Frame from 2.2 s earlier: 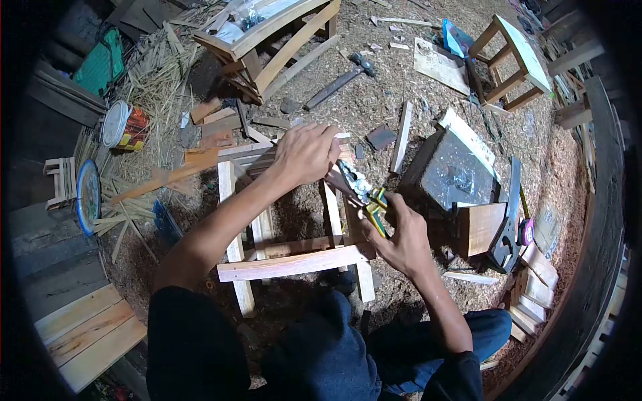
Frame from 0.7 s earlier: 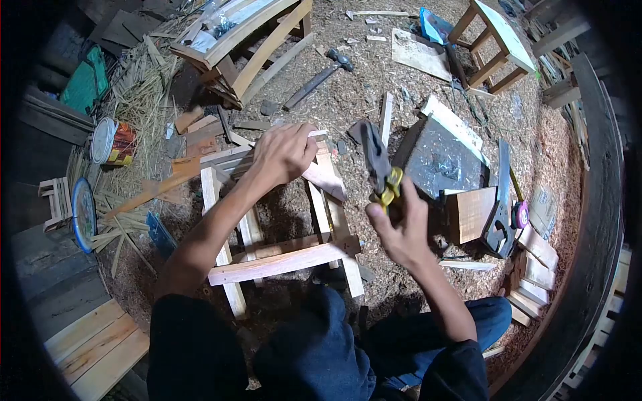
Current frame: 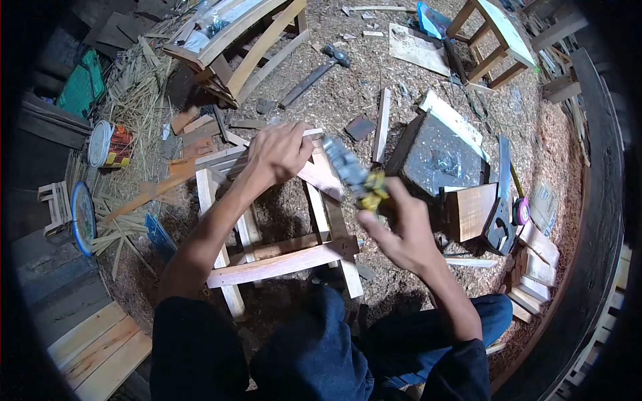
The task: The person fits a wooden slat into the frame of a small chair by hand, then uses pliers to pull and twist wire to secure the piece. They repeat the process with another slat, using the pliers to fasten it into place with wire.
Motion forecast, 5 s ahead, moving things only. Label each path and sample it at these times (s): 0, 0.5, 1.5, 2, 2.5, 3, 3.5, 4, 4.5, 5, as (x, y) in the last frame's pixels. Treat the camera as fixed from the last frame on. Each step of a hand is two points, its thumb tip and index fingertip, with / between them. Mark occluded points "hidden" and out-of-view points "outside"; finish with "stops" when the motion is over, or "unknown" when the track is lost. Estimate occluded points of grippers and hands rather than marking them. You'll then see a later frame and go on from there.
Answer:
yellow-green handled pliers: (359, 178) (373, 159) (311, 127) (429, 112) (455, 167) (444, 160) (418, 161) (455, 163) (338, 152) (334, 139)
small slatted wooden chair frame: (279, 221) (275, 214) (254, 221) (273, 172) (326, 141) (323, 164) (313, 163) (304, 195) (268, 238) (248, 195)
angle-cut wooden slat: (317, 176) (192, 221) stops
left hand: (302, 141)/(302, 131) (233, 135)/(229, 113) (184, 169)/(194, 173) (167, 141)/(172, 111) (244, 172)/(232, 138) (243, 174)/(220, 152) (248, 165)/(248, 150) (175, 185)/(192, 155) (187, 198)/(201, 199) (176, 175)/(187, 184)
right hand: (357, 213)/(370, 186) (350, 172)/(361, 176) (299, 148)/(316, 136) (388, 143)/(391, 104) (421, 176)/(419, 145) (419, 170)/(418, 161) (388, 168)/(394, 161) (425, 172)/(413, 176) (317, 160)/(319, 164) (313, 140)/(311, 150)

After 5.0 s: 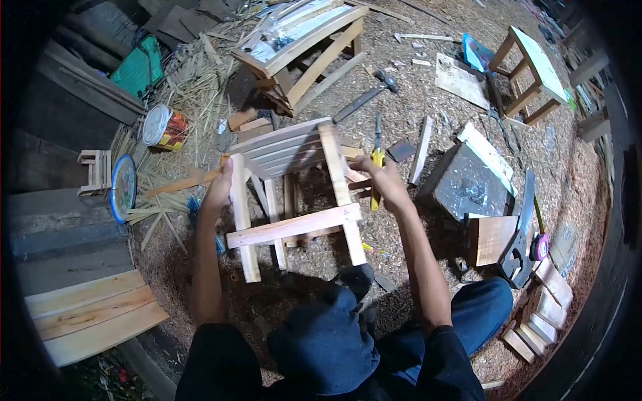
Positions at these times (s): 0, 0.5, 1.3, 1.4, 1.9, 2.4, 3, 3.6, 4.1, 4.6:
yellow-green handled pliers: (377, 156) (327, 170) (398, 174) (397, 174) (378, 178) (402, 180) (420, 171) (336, 169) (293, 183) (289, 176)
small slatted wooden chair frame: (293, 195) (271, 209) stops
angle-cut wooden slat: (355, 175) (358, 179) (362, 183) (363, 182) (352, 174) (361, 188) (340, 180) (274, 196) (251, 172) (266, 184)
left hand: (233, 165)/(240, 175) (220, 195)/(220, 197) (355, 187)/(348, 173) (354, 180)/(349, 168) (331, 176)/(330, 168) (342, 187)/(340, 174) (306, 189)/(310, 179) (238, 197)/(249, 191) (264, 198)/(270, 192) (239, 181)/(239, 172)
right hand: (359, 155)/(356, 163) (316, 196)/(329, 177) (384, 192)/(403, 183) (386, 192)/(404, 183) (372, 194)/(385, 189) (386, 192)/(393, 189) (384, 179)/(392, 179) (310, 183)/(322, 182) (271, 213)/(299, 195) (287, 203)/(309, 184)

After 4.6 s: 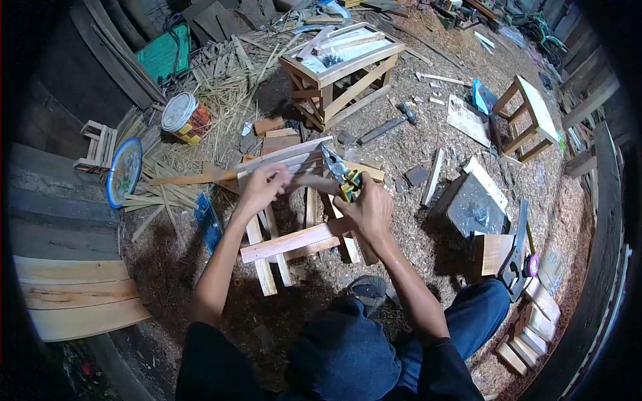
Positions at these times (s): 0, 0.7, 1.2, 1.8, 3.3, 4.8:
yellow-green handled pliers: (343, 175) (404, 212) (494, 270) (494, 324) (465, 306) (465, 309)
small slatted wooden chair frame: (297, 213) (315, 212) (390, 236) (395, 265) (401, 277) (400, 276)
angle-cut wooden slat: (313, 182) (356, 208) (453, 247) (468, 275) (457, 263) (456, 263)
left hand: (287, 174)/(284, 168) (309, 160)/(305, 155) (429, 181)/(424, 166) (437, 228)/(441, 218) (450, 237)/(455, 229) (449, 236)/(453, 228)
right hand: (338, 200)/(361, 186) (384, 223)/(403, 213) (477, 273)/(487, 269) (484, 306)/(479, 310) (454, 302)/(458, 307) (453, 303)/(458, 309)

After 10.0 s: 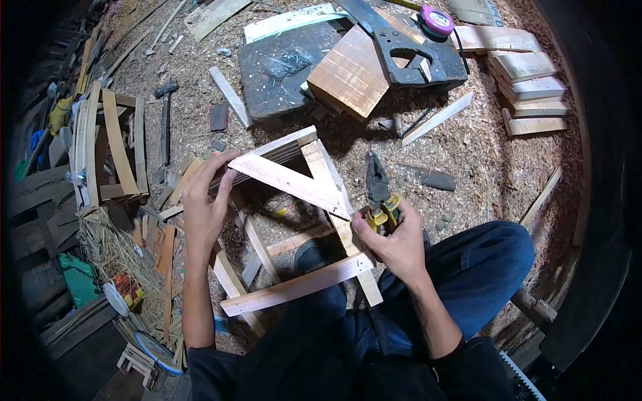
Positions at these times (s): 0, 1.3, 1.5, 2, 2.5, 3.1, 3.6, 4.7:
yellow-green handled pliers: (380, 196) (357, 209) (356, 210) (354, 203) (348, 204) (375, 192) (364, 181) (298, 58)
angle-cut wooden slat: (290, 181) (303, 167) (304, 168) (303, 168) (299, 170) (306, 174) (304, 174) (308, 182)
left hand: (232, 172)/(232, 154) (272, 116)/(264, 139) (273, 118)/(262, 144) (271, 119)/(264, 144) (274, 118)/(265, 144) (274, 118)/(263, 143) (266, 134)/(263, 136) (270, 83)/(265, 82)
right hand: (356, 220)/(368, 213) (357, 238)/(375, 202) (358, 237)/(376, 201) (360, 235)/(375, 202) (348, 233)/(371, 205) (366, 223)/(387, 213) (342, 221)/(366, 195) (290, 85)/(311, 83)

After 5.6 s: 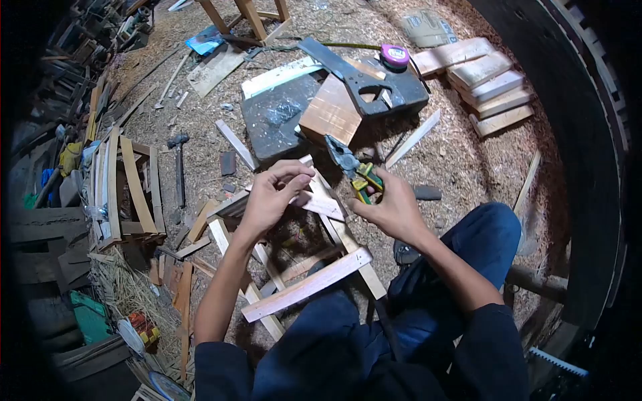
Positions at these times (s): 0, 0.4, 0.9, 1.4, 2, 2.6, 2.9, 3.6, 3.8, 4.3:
yellow-green handled pliers: (355, 171) (363, 196) (358, 203) (357, 204) (354, 206) (343, 206) (342, 197) (344, 197) (345, 196) (349, 205)
angle-cut wooden slat: (314, 203) (289, 199) (289, 198) (293, 198) (291, 197) (289, 195) (290, 195) (291, 196) (291, 195) (304, 197)
left hand: (305, 177)/(309, 174) (328, 206)/(329, 202) (323, 206)/(324, 202) (327, 207)/(326, 201) (322, 211)/(322, 203) (320, 214)/(320, 204) (322, 215)/(322, 204) (326, 213)/(323, 205) (324, 213)/(321, 206) (284, 157)/(281, 152)
right hand: (352, 201)/(366, 187) (363, 225)/(374, 213) (362, 231)/(373, 214) (362, 230)/(374, 207) (354, 230)/(369, 208) (343, 229)/(359, 209) (340, 226)/(358, 209) (339, 225)/(358, 209) (344, 221)/(363, 210) (350, 226)/(365, 202)

